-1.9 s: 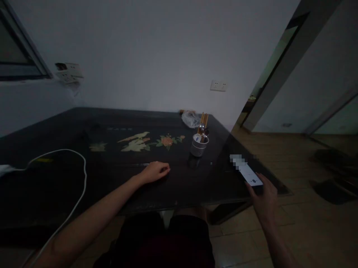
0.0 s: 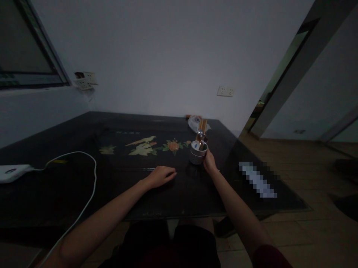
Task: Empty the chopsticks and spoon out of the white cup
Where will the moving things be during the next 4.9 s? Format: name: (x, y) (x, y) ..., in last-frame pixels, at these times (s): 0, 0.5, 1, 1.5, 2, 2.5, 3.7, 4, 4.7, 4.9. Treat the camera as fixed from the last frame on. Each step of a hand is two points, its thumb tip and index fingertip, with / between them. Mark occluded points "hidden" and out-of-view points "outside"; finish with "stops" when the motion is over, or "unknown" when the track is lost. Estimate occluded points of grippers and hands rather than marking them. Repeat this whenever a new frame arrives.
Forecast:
white cup: (198, 153) (188, 156) (180, 159) (177, 160) stops
bunch of wooden chopsticks and metal spoons: (201, 135) (191, 136) (182, 139) (179, 140) stops
white ceramic soup spoon: (196, 146) (185, 148) (176, 152) (173, 154) stops
left hand: (175, 174)/(173, 178) (174, 168)/(175, 167) (175, 168)/(173, 153) (174, 169)/(171, 153) (166, 156)/(167, 149) (173, 145)/(174, 140) (182, 147)/(182, 144) (185, 149)/(187, 147) (183, 148)/(185, 150) (183, 146)/(183, 148)
right hand: (206, 146)/(202, 147) (196, 148)/(189, 149) (187, 153)/(181, 154) (186, 152)/(180, 152) (180, 172)/(178, 150) (177, 172)/(177, 151) (177, 171)/(177, 150) stops

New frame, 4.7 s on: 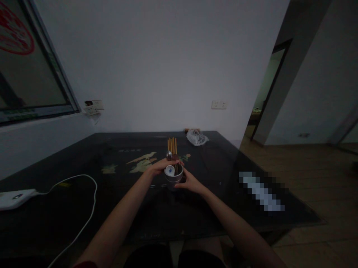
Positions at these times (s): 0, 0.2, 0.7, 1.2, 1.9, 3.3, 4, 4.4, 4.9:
bunch of wooden chopsticks and metal spoons: (172, 156) (172, 156) (171, 155) (170, 154) (168, 143) (130, 165) (135, 165) (135, 168) (132, 174)
left hand: (179, 163)/(182, 164) (179, 161)/(179, 163) (178, 160)/(180, 163) (177, 158)/(180, 162) (176, 142)/(174, 147) (137, 167)/(132, 165) (139, 170)/(135, 162) (145, 171)/(140, 162) (141, 169)/(141, 165)

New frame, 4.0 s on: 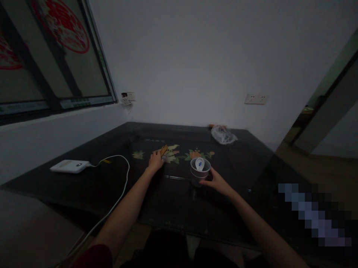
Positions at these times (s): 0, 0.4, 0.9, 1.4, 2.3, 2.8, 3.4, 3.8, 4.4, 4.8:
bunch of wooden chopsticks and metal spoons: (161, 155) (161, 158) (159, 163) (159, 164) (158, 164) (158, 164) (157, 167) stops

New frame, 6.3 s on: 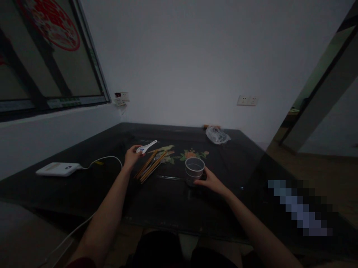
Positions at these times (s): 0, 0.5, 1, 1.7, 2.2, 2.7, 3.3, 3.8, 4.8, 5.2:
white cup: (194, 172) (194, 172) (194, 172) (194, 172) (194, 171) (193, 171) (194, 171) (194, 172) (175, 152) (129, 145)
white ceramic soup spoon: (146, 147) (148, 154) (150, 156) (151, 156) stops
left hand: (142, 152)/(142, 147) (142, 156)/(145, 153) (145, 158)/(146, 154) (150, 157)/(149, 156) (150, 160)/(149, 156) (149, 159)/(149, 157) (149, 159)/(148, 156) (162, 157)/(163, 152) (180, 160)/(174, 150) (138, 149)/(127, 145)

